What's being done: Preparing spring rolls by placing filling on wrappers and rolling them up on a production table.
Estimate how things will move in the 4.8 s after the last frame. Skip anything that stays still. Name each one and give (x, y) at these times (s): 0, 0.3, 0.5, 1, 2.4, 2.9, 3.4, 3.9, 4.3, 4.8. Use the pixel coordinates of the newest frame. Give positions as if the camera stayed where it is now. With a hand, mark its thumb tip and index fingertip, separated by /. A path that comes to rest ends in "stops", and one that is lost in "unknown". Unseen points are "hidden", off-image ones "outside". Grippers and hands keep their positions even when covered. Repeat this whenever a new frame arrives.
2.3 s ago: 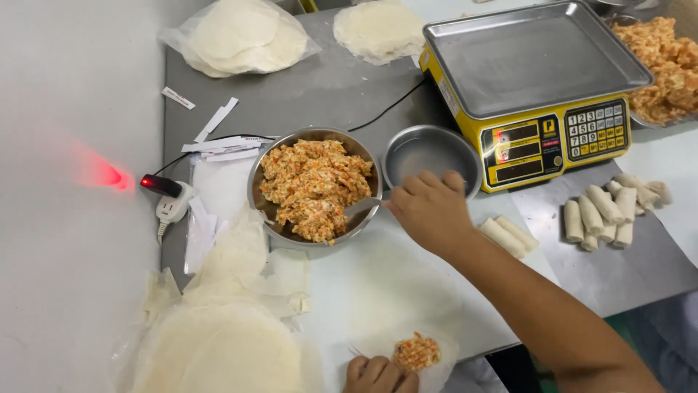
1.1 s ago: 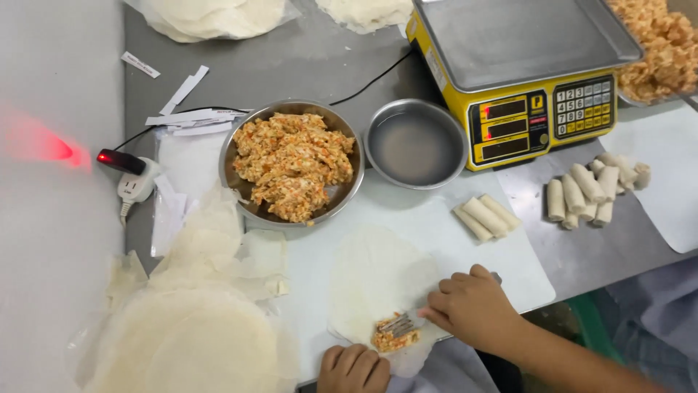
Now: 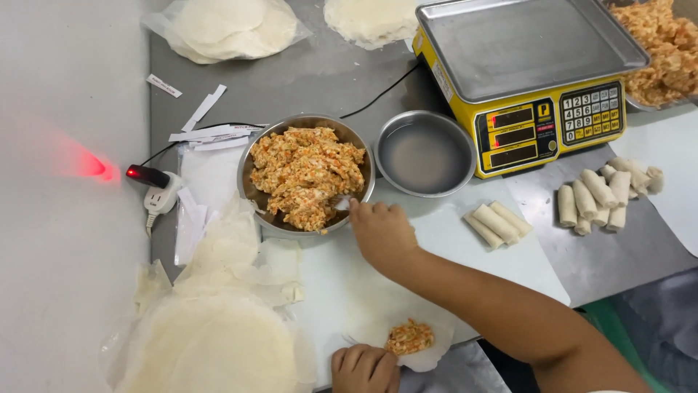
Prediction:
metal fork: (351, 204) (374, 216) stops
spring roll wrapper: (399, 306) (397, 300) (394, 284) (398, 296) (394, 295) (398, 288) (391, 265) (405, 299) (405, 290) (386, 278)
portion of orange filling: (410, 337) (405, 316) hidden hidden (396, 318) (401, 317) (407, 317) (414, 317) (414, 318) hidden
left hand: (383, 362)/(393, 365) (384, 316)/(381, 316) (396, 311)/(385, 289) (403, 339)/(396, 324) (358, 344)/(370, 323) (382, 325)/(390, 320) (396, 328)/(399, 326) (395, 330)/(397, 313) (396, 327)/(399, 320) (390, 334)/(399, 323)
right hand: (372, 229)/(353, 200) (425, 278)/(404, 264) (415, 309)/(400, 293) (415, 333)/(406, 328) (453, 326)/(416, 298) (428, 328)/(397, 311) (380, 314)/(358, 285) (366, 270)/(346, 247) (448, 337)/(429, 305) (414, 325)/(405, 324)

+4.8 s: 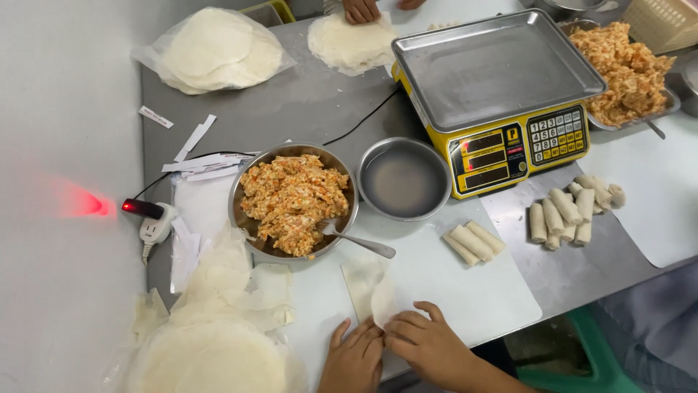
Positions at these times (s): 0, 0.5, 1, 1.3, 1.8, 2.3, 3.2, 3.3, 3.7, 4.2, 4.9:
left hand: (377, 351)/(385, 340) (379, 346)/(387, 339) (381, 350)/(385, 343) (380, 346)/(384, 343) (375, 349)/(381, 337) (375, 351)/(381, 334) (375, 351)/(382, 331) (378, 350)/(379, 329) (385, 350)/(380, 333) (376, 321)/(373, 322) (370, 315)/(365, 298)
right hand: (398, 342)/(390, 341) (398, 336)/(377, 328) (409, 232)/(400, 212) (402, 217)/(398, 197) (384, 286)/(369, 258) (376, 288)/(357, 253) (359, 283)/(333, 266) (358, 270)/(335, 252) (391, 343)/(387, 329) (386, 314)/(379, 312) (378, 307)/(376, 292)

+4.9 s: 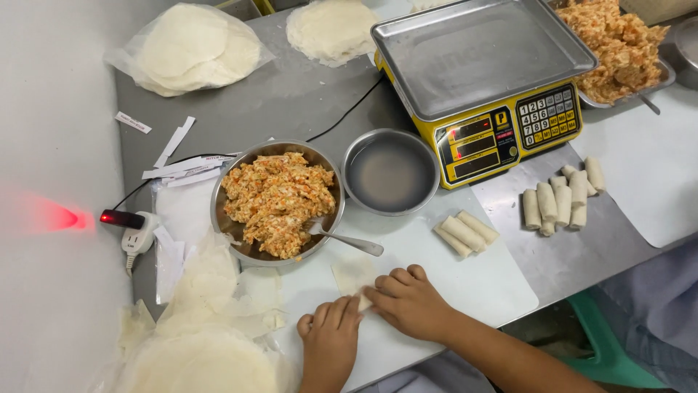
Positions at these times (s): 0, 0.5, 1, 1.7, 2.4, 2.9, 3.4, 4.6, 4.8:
spring roll wrapper: (361, 295) (356, 287) (355, 277) (346, 257) (344, 250) (380, 362) (435, 248) stops
spring roll wrapper: hidden hidden hidden hidden hidden hidden hidden (390, 354) (378, 339)
left hand: (362, 315)/(356, 298) (346, 289)/(347, 280) (344, 292)/(348, 270) (339, 267)/(336, 251) (333, 268)/(331, 242) (369, 361)/(372, 351) outside/(264, 379) (317, 355)/(340, 354) (330, 348)/(339, 350)
right hand: (369, 307)/(366, 291) (368, 278)/(369, 282) (365, 279)/(359, 269) (351, 259)/(345, 247) (348, 250)/(342, 241) (396, 354)/(385, 346) (448, 275)/(453, 247) (431, 337)/(426, 297) (424, 331)/(419, 286)

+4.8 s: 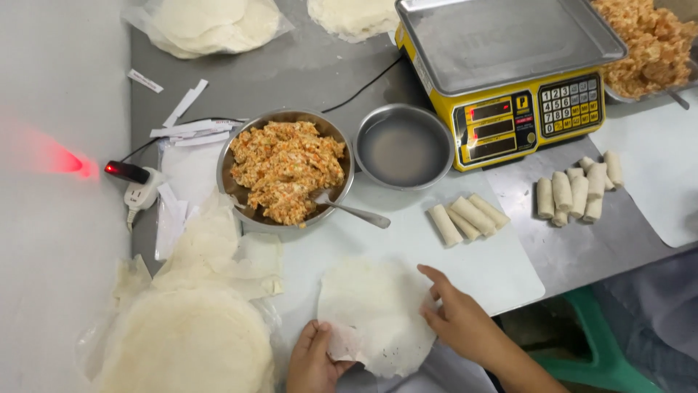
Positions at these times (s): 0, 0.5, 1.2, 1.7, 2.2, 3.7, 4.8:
metal fork: (352, 210) (352, 210) (352, 210) (352, 210) (352, 210) (352, 210) (338, 188)
spring roll wrapper: (376, 316) (391, 342) (428, 347) (363, 291) stops
left hand: (326, 323)/(335, 326) (384, 369)/(353, 326) (367, 349)/(363, 327) (366, 349)/(377, 346) (383, 359)/(391, 352) (368, 322)/(348, 291) (393, 340)/(391, 339)
right hand: (424, 312)/(422, 268) (424, 367)/(399, 361) (450, 323)/(429, 326) (430, 299)/(404, 291) (399, 183)/(402, 172) (348, 253)/(344, 243) (360, 181)/(364, 184)

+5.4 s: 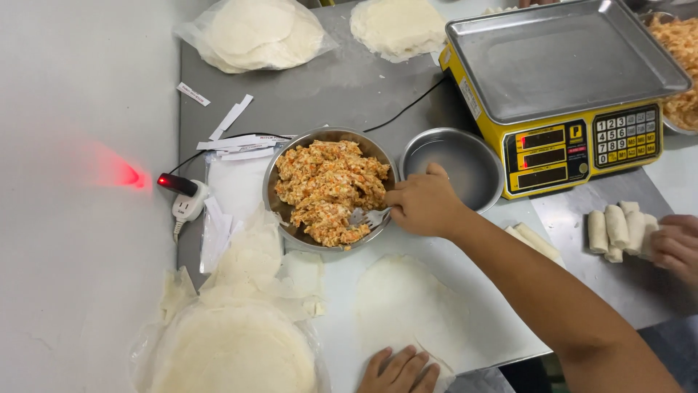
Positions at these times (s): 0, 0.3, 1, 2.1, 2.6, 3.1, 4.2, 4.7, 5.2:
metal fork: (384, 213) (383, 207) (458, 334) (441, 349) (457, 349) (450, 319) (393, 222) stops
spring roll wrapper: (414, 318) (414, 318) (414, 318) (414, 318) (414, 318) (414, 318) (406, 296) (411, 310) (416, 316)
portion of orange filling: (354, 231) (353, 226) (415, 350) (414, 347) (416, 352) (419, 350) (410, 324) hidden hidden
left hand: (438, 387)/(435, 367) (431, 386)/(429, 369) (419, 383)/(418, 391) (415, 373)/(414, 387) (409, 380)/outside (395, 381)/outside (394, 318)/(391, 304) (415, 350)/(405, 336) (422, 359)/(412, 348)
right hand: (399, 201)/(407, 212) (406, 196)/(412, 208) (477, 335)/(491, 345) (449, 344)/(474, 347) (457, 345)/(484, 350) (456, 319)/(478, 326) (421, 308)/(403, 293) (430, 353)/(415, 341) (435, 364)/(418, 347)

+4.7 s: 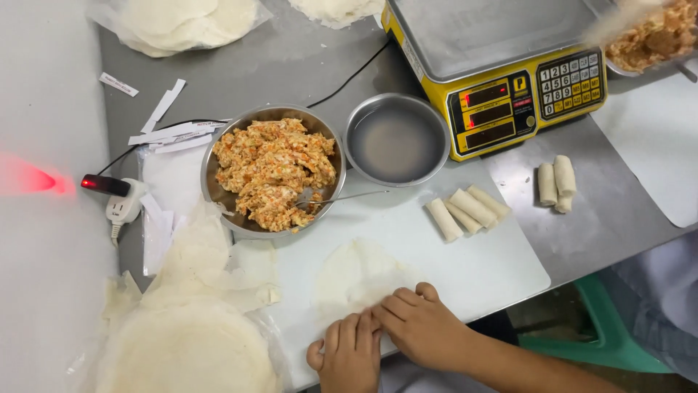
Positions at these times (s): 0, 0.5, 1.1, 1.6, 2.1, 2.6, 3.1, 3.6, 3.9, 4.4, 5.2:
portion of orange filling: hidden hidden (373, 316) (376, 314) (376, 313) (382, 314) (388, 315) hidden hidden hidden hidden
left hand: (377, 324)/(367, 311) (383, 333)/(373, 323) (365, 322)/(357, 320) (353, 340)/(348, 323) (332, 338)/(340, 324) (369, 328)/(373, 321) (367, 331)/(376, 318) (366, 330)/(370, 330) stops
right hand: (392, 325)/(377, 315) (399, 335)/(382, 321) (382, 307)/(391, 305) (427, 328)/(403, 294) (427, 313)/(400, 289) (406, 324)/(376, 310) (420, 308)/(411, 303) (389, 325)/(373, 321) (395, 292)/(375, 283) (406, 177)/(404, 165) (379, 262)/(362, 232)

